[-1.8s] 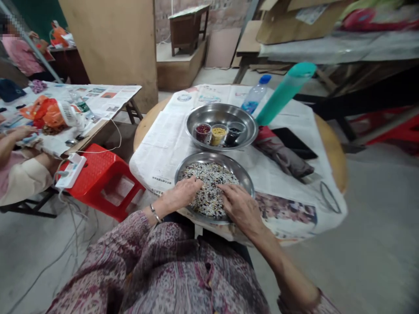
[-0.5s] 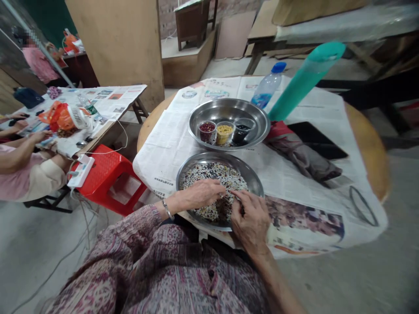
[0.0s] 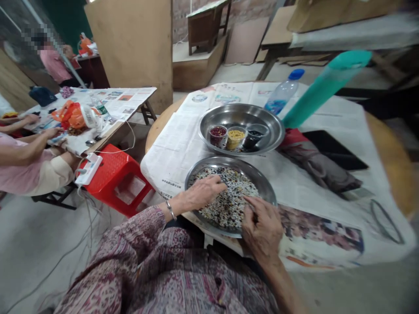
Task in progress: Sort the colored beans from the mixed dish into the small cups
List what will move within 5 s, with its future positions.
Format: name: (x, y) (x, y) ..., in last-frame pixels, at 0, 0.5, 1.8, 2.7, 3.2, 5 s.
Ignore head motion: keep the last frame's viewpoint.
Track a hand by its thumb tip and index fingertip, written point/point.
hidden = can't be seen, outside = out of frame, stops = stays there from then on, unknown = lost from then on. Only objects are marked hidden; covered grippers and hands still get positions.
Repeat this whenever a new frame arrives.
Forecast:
left hand: (216, 193)/(225, 192) (243, 204)/(247, 206) (230, 202)/(234, 206) (219, 197)/(222, 201) (231, 197)/(236, 198) (226, 205)/(234, 204)
right hand: (246, 206)/(241, 197) (253, 206)/(250, 193) (255, 207)/(248, 197) (261, 207)/(256, 199) (261, 207)/(254, 199) (260, 208)/(253, 200)

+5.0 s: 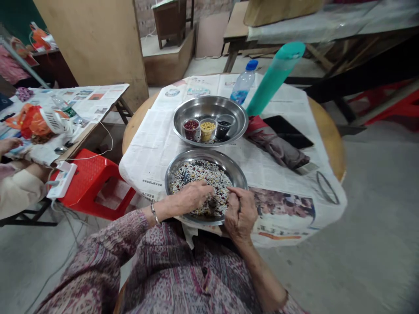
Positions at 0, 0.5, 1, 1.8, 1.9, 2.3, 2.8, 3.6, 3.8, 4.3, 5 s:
left hand: (205, 197)/(212, 195) (200, 181)/(203, 183) (188, 191)/(189, 191) (183, 189)/(184, 194) (182, 189)/(183, 194) (183, 189)/(183, 195) (183, 189)/(183, 195) (183, 189)/(183, 196) (183, 189)/(183, 195) (181, 189)/(182, 189) (182, 189)/(183, 191)
right hand: (233, 195)/(227, 189) (233, 197)/(227, 189) (220, 196)/(218, 190) (187, 185)/(185, 176) (184, 194)/(180, 186) (207, 180)/(206, 174) (200, 203)/(198, 205) (206, 176)/(203, 174) (200, 182)/(201, 173) (181, 190)/(174, 185) (198, 196)/(191, 196)

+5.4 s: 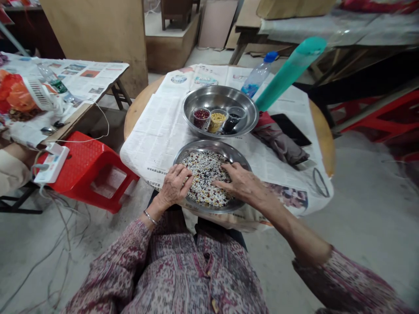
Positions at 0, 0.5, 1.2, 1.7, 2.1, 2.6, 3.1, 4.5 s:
left hand: (193, 177)/(192, 180) (192, 178)/(193, 173) (192, 178)/(194, 175) (192, 178)/(193, 174) (191, 178)/(193, 173) (192, 178)/(193, 175) (202, 195)/(199, 175) (211, 202)/(215, 200)
right hand: (216, 177)/(218, 169) (191, 185)/(188, 182) (215, 200)/(214, 205) (197, 173)/(195, 162) (213, 179)/(205, 180) (203, 177)/(197, 178) (219, 194)/(216, 190) (232, 189)/(225, 182)

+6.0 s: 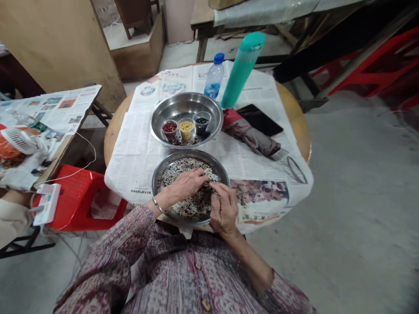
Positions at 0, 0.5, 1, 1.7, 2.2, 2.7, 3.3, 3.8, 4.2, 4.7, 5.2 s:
red bean: hidden hidden hidden hidden hidden (175, 143) (169, 129) hidden hidden hidden hidden
left hand: (201, 183)/(206, 182) (183, 201)/(184, 203) (177, 200)/(177, 203) stops
right hand: (215, 197)/(210, 184) (204, 197)/(198, 194) (193, 189)/(184, 186) (194, 182)/(188, 177) (197, 183)/(194, 184) (175, 144)/(173, 145) (170, 131)/(170, 132) (178, 179)/(177, 182) (185, 182)/(181, 184) (187, 190)/(182, 193) (188, 193)/(183, 196)

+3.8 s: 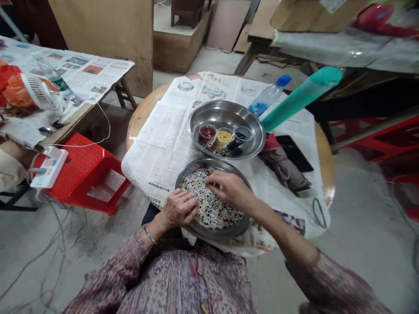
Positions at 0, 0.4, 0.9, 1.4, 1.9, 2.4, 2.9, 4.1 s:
left hand: (198, 206)/(195, 208) (198, 204)/(195, 208) (198, 204)/(195, 208) (198, 204)/(195, 208) (198, 204)/(195, 208) (199, 205)/(196, 208) (198, 204)/(195, 207) (216, 185)/(218, 177)
right hand: (207, 183)/(203, 186) (209, 188)/(203, 188) (208, 197)/(202, 198) (209, 200)/(202, 201) (209, 196)/(201, 191) (213, 194)/(208, 197) (215, 199)/(208, 198) (226, 189)/(224, 182)

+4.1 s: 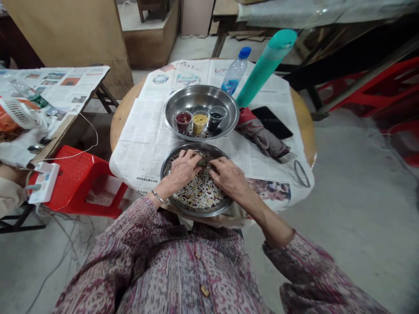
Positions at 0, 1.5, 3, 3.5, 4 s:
left hand: (199, 169)/(200, 161) (190, 180)/(195, 177) (218, 192)/(222, 179) (192, 176)/(187, 170) (208, 185)/(214, 185)
right hand: (210, 171)/(207, 165) (200, 179)/(194, 176) (228, 177)/(217, 170) (204, 189)/(198, 182) (222, 180)/(211, 172)

